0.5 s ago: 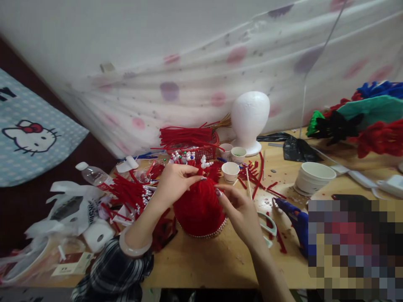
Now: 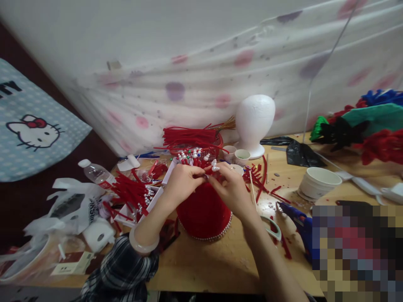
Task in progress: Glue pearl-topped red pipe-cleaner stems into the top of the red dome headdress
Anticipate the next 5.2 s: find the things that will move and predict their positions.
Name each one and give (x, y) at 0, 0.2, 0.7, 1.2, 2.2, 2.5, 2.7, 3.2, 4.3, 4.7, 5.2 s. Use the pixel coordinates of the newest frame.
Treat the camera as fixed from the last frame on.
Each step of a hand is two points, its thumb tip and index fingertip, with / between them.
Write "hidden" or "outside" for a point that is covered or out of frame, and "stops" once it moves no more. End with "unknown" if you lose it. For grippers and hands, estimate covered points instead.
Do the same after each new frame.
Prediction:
pearl-topped red pipe-cleaner bundle: (210, 169) (215, 167) (214, 168) (214, 167) (222, 178) (242, 184) (251, 209) (246, 239) (249, 243) (236, 252) (240, 263)
left hand: (204, 178)/(208, 182) (198, 185)/(200, 180) (199, 206)/(202, 193) (201, 204)/(202, 191) (198, 205)/(201, 192) (201, 203)/(204, 192) (209, 209)/(218, 202) (210, 214)/(214, 223) (208, 216)/(215, 217) (206, 216)/(211, 217) (225, 248)/(234, 244)
right hand: (209, 176)/(207, 176) (212, 174)/(210, 175) (210, 173)/(209, 178) (206, 175)/(206, 174) (202, 179)/(202, 181) (214, 183)/(220, 189) (218, 196)/(227, 207) (218, 211)/(222, 219) (213, 209)/(219, 234) (214, 216)/(216, 232) (233, 235)/(231, 241)

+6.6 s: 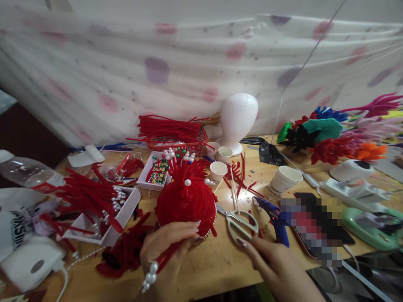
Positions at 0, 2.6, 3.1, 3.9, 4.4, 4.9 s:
pearl-topped red pipe-cleaner bundle: (167, 254) (145, 234) (147, 234) (148, 236) (154, 240) (193, 259)
blue hot glue gun: (275, 215) (240, 261) (238, 263) (263, 224) (272, 214) (272, 216)
left hand: (193, 231)/(197, 233) (168, 228)/(160, 230) (172, 224)/(163, 228) (173, 223)/(163, 228) (179, 222)/(175, 229) (196, 235)/(205, 221)
right hand: (241, 243)/(251, 264) (245, 287)/(234, 273) outside/(231, 273) (252, 219)/(253, 227) (261, 214)/(271, 222) (219, 283)/(211, 277)

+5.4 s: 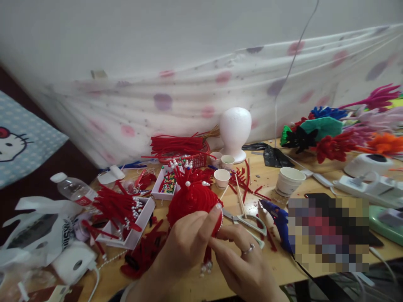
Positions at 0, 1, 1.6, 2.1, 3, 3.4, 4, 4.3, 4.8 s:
pearl-topped red pipe-cleaner bundle: (208, 250) (244, 192) (208, 176) (205, 175) (201, 176) (200, 172) (201, 176) stops
left hand: (213, 229)/(222, 209) (169, 199)/(168, 191) (193, 215)/(174, 192) (194, 217)/(175, 193) (199, 215)/(193, 197) stops
right hand: (223, 245)/(206, 240) (230, 192)/(224, 190) (204, 182)/(199, 182) (202, 181)/(197, 184) (196, 183)/(191, 185) (199, 183)/(196, 189) (198, 184)/(200, 186) stops

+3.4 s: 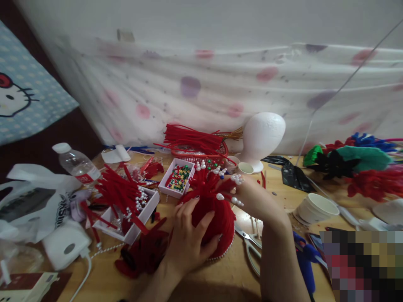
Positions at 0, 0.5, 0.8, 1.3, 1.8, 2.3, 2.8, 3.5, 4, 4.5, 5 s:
left hand: (213, 231)/(213, 212) (213, 229)/(212, 208) (213, 230)/(213, 208) (213, 230)/(214, 209) (212, 228)/(213, 209) (212, 228)/(214, 208) (210, 229)/(212, 208) (212, 228)/(212, 208) (210, 227)/(212, 208) (204, 231)/(207, 215) (206, 226)/(207, 201)

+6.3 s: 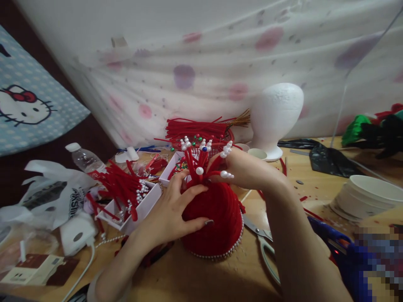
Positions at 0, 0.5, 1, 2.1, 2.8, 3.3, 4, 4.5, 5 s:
pearl-topped red pipe-cleaner bundle: (218, 161) (217, 160) (217, 161) (222, 158) (223, 158) (227, 159) (214, 160) (208, 155) (206, 153)
left hand: (203, 218)/(205, 190) (203, 217)/(205, 190) (204, 218)/(204, 190) (206, 219)/(204, 189) (203, 215)/(200, 190) (197, 215)/(193, 189) (206, 172)/(182, 135) (209, 168)/(206, 135) (210, 165)/(196, 129)
right hand: (210, 177)/(209, 180) (212, 177)/(210, 179) (210, 174)/(211, 176) (209, 168)/(210, 174) (212, 170)/(212, 175) (211, 167)/(213, 170) (214, 171)/(204, 169) (207, 164)/(204, 163) (205, 163)/(206, 166)

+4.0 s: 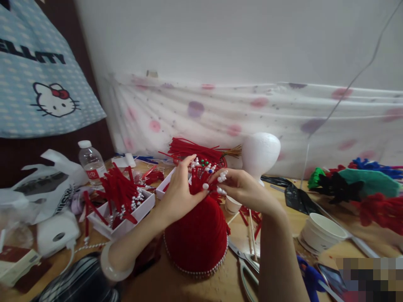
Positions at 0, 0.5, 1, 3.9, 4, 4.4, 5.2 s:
pearl-topped red pipe-cleaner bundle: (215, 180) (210, 175) (209, 173) (205, 178) stops
single gold pipe cleaner: hidden hidden hidden hidden (265, 174) (267, 180) (288, 153)
left hand: (206, 189)/(194, 156) (210, 186)/(211, 160) (210, 184)/(203, 154) (206, 186)/(205, 188) (206, 186)/(203, 188) (206, 186)/(207, 188) (209, 186)/(210, 186)
right hand: (215, 189)/(207, 186) (209, 182)/(205, 181) (207, 181)/(207, 184) unknown

